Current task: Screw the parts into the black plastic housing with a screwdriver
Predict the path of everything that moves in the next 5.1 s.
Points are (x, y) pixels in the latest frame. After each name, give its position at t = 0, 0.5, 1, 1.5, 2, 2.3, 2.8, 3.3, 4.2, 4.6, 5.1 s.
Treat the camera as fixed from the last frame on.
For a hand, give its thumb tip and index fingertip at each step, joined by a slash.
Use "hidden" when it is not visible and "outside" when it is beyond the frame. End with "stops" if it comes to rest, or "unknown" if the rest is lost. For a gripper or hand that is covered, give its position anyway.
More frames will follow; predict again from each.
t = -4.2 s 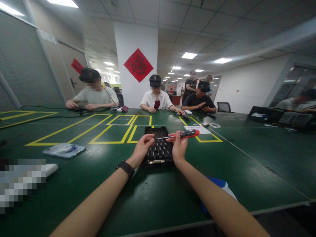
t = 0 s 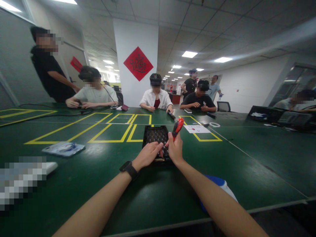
left hand: (164, 145)/(163, 156) (164, 147)/(163, 157) (165, 146)/(163, 156) (164, 153)/(163, 153) stops

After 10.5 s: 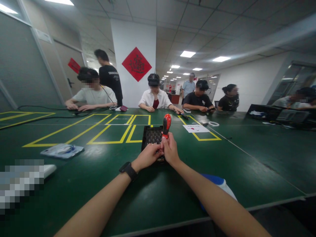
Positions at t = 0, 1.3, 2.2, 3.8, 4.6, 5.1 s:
red and black screwdriver: (165, 132) (167, 133) (170, 133) (129, 136) (132, 141) (138, 140)
black plastic housing: (154, 143) (154, 143) (154, 143) (154, 143) (199, 146) (225, 147)
small green circuit board: hidden hidden hidden (155, 160) (205, 162) (246, 164)
right hand: (164, 138)/(163, 135) (164, 138)/(163, 134) (165, 136)/(166, 135) (184, 134)/(182, 136) unknown

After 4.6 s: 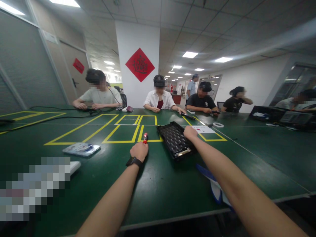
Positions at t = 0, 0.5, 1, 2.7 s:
black plastic housing: (211, 146) (234, 148) (239, 152) (238, 154)
small green circuit board: (215, 161) (254, 163) (259, 169) hidden

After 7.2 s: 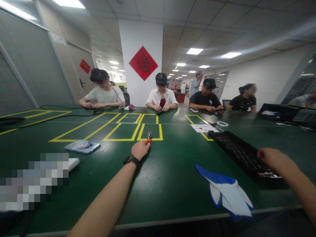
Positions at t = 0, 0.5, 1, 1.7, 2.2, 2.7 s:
black plastic housing: (243, 156) (243, 156) (243, 156) (243, 156) (244, 156) (205, 143)
small green circuit board: (269, 176) (264, 174) (264, 174) (250, 156) (241, 155) (202, 142)
right hand: (261, 158)/(258, 158) (268, 174)/(264, 174) (267, 174)/(263, 174) (256, 159)/(254, 157) (256, 153)/(257, 157) (209, 140)/(211, 145)

